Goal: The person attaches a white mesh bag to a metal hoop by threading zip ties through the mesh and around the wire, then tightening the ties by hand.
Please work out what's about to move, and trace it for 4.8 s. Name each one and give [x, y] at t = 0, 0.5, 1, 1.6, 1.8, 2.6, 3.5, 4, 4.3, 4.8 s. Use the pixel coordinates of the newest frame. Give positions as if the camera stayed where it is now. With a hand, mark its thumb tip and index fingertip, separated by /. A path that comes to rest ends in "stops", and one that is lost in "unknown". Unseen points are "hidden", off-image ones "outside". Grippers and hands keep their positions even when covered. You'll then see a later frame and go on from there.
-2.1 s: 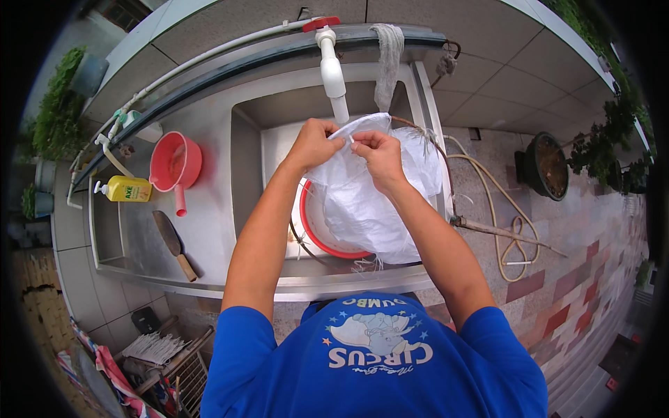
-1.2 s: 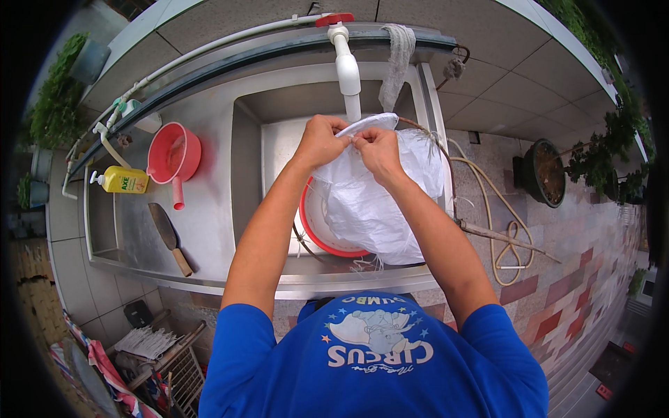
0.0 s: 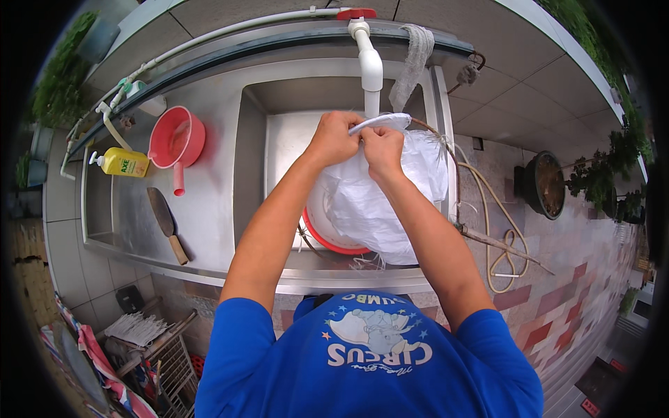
thin white tie: hidden [372, 128] [375, 129] hidden hidden [363, 137] [367, 143] [370, 140] stops

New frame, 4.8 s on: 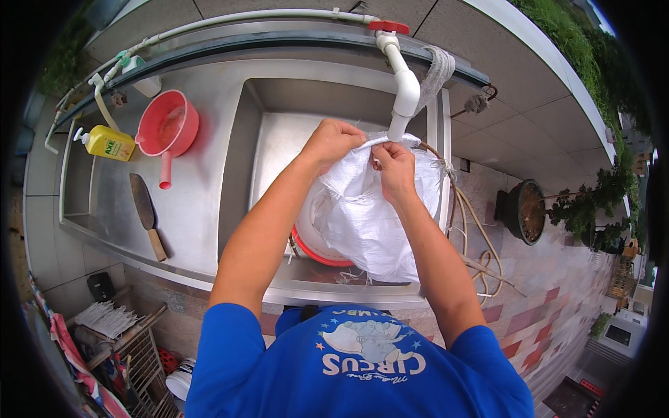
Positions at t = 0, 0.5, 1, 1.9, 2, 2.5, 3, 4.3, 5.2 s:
white woven mesh bag: [372, 209] [363, 200] [356, 197] [356, 195] [357, 196] [360, 193] [362, 192] [361, 195] [360, 189]
left hand: [359, 137]/[362, 134] [367, 148]/[370, 144] [368, 148]/[370, 147] [369, 145]/[367, 146] [369, 144]/[366, 146] [368, 145]/[365, 146] [366, 147]/[363, 148] [365, 144]/[364, 144] [366, 140]/[362, 141]
right hand: [373, 145]/[370, 149] [377, 150]/[376, 151] [378, 153]/[378, 152] [379, 151]/[380, 150] [379, 152]/[380, 151] [385, 146]/[380, 136] [383, 152]/[382, 143] [376, 154]/[375, 160] [386, 138]/[389, 125]

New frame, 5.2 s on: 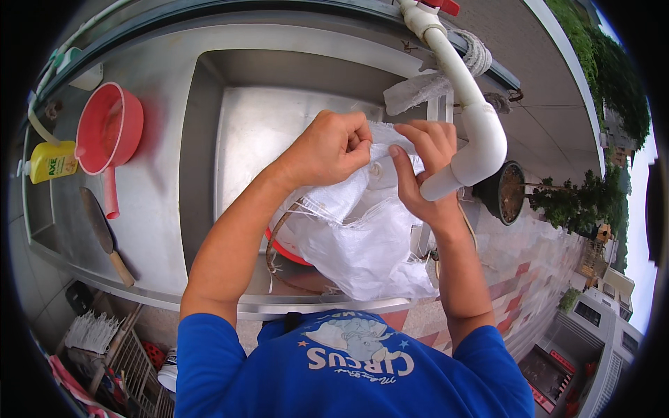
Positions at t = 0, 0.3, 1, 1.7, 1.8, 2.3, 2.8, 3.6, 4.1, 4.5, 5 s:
thin white tie: [376, 168] [376, 166] [370, 166] [379, 165] [380, 166] [391, 165] [395, 164] [394, 166] [390, 161] [388, 163] [385, 161]
right hand: [395, 151]/[403, 135] [382, 158]/[382, 144] [374, 159]/[376, 146] [367, 170]/[373, 165] [370, 169]/[372, 165] [377, 163]/[379, 163] [380, 161]/[381, 160] [380, 161]/[380, 160] [380, 159]/[382, 160] [379, 160]/[382, 162] [374, 159]/[379, 166]

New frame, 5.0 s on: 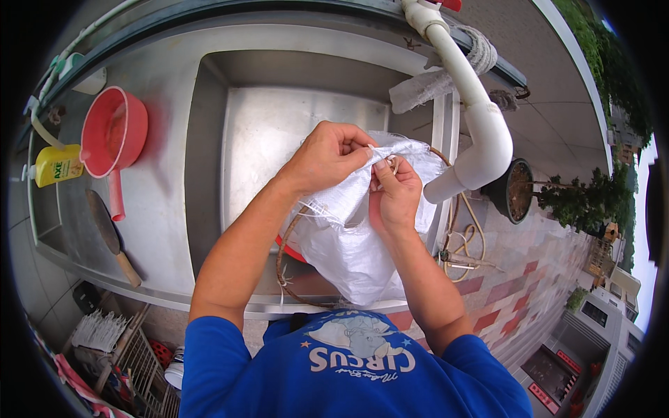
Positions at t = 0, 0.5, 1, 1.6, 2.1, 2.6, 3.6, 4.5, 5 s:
white woven mesh bag: [360, 217] [361, 217] [365, 216] [367, 219] [373, 226] [372, 226] [374, 221] stops
metal hoop with long handle: [366, 226] [366, 226] [366, 226] [366, 226] [366, 226] [366, 226] [375, 232] [378, 246] [378, 246]
thin white tie: [388, 160] [385, 160] [377, 156] hidden hidden hidden hidden [380, 140] [377, 144]
left hand: [365, 153]/[372, 151] [367, 147]/[366, 146] [363, 143]/[356, 142] [348, 128]/[341, 128] [355, 123]/[352, 124] [347, 110]/[343, 111] [367, 124]/[365, 118] [372, 146]/[379, 121] [373, 142]/[379, 128]
right hand: [378, 158]/[382, 165] [377, 159]/[381, 162] [387, 153]/[394, 146] [375, 152]/[374, 148] [366, 166]/[375, 162] [381, 165]/[376, 165] [374, 129]/[378, 133] [385, 146]/[378, 147] [381, 150]/[381, 144]

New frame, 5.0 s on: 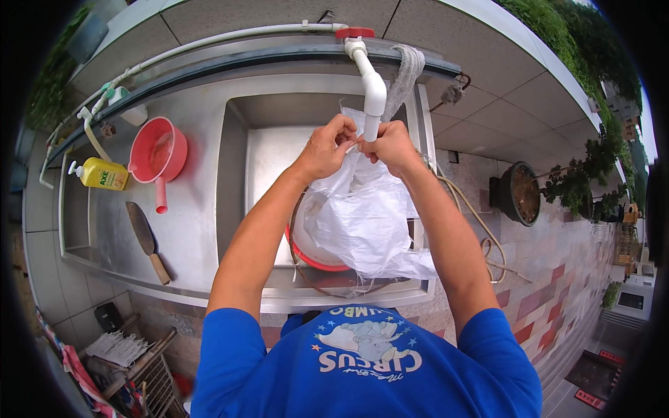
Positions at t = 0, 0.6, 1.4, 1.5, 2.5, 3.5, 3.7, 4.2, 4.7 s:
thin white tie: [354, 143] [356, 139] hidden hidden hidden [343, 133] [341, 135] [361, 148] [362, 147]
left hand: [351, 142]/[353, 131] [350, 143]/[352, 131] [358, 133]/[361, 138] [358, 133]/[362, 138] [347, 119]/[343, 123] [344, 127]/[345, 130] [338, 125]/[340, 131] [362, 148]/[361, 144] [352, 149]/[358, 137]
right hand: [358, 147]/[358, 144] [362, 144]/[358, 140] [359, 142]/[362, 140] [359, 142]/[361, 140] [355, 167]/[359, 176] [346, 162]/[344, 153] [349, 149]/[350, 149] [355, 147]/[349, 148] [360, 146]/[356, 144]

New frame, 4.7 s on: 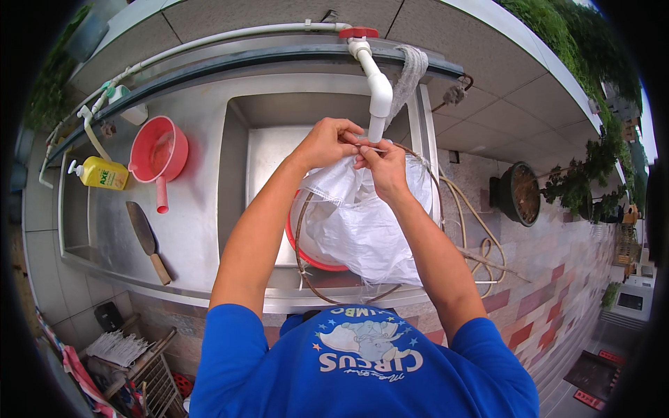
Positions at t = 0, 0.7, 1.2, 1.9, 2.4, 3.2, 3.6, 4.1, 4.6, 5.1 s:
white woven mesh bag: [366, 213] [368, 211] [365, 209] [370, 218] [369, 215] [374, 238] [359, 247] [364, 257] [397, 277] [375, 253]
thin white tie: [364, 146] [359, 142] [357, 144] [351, 150] hidden hidden hidden hidden hidden hidden
left hand: [353, 148]/[359, 137] [350, 143]/[354, 135] [355, 139]/[359, 142] [345, 135]/[346, 137] [341, 247]/[334, 239] [269, 266]/[260, 258] [260, 296]/[251, 293] [367, 305]/[381, 278] [400, 273]/[392, 271] [395, 284]/[385, 279]
right hand: [362, 145]/[357, 144] [363, 148]/[364, 142] [361, 143]/[363, 145] [356, 172]/[363, 177] [419, 280]/[425, 266] [429, 304]/[427, 299] [415, 327]/[407, 323] [429, 314]/[419, 310] [474, 300]/[475, 298] [407, 297]/[408, 287]

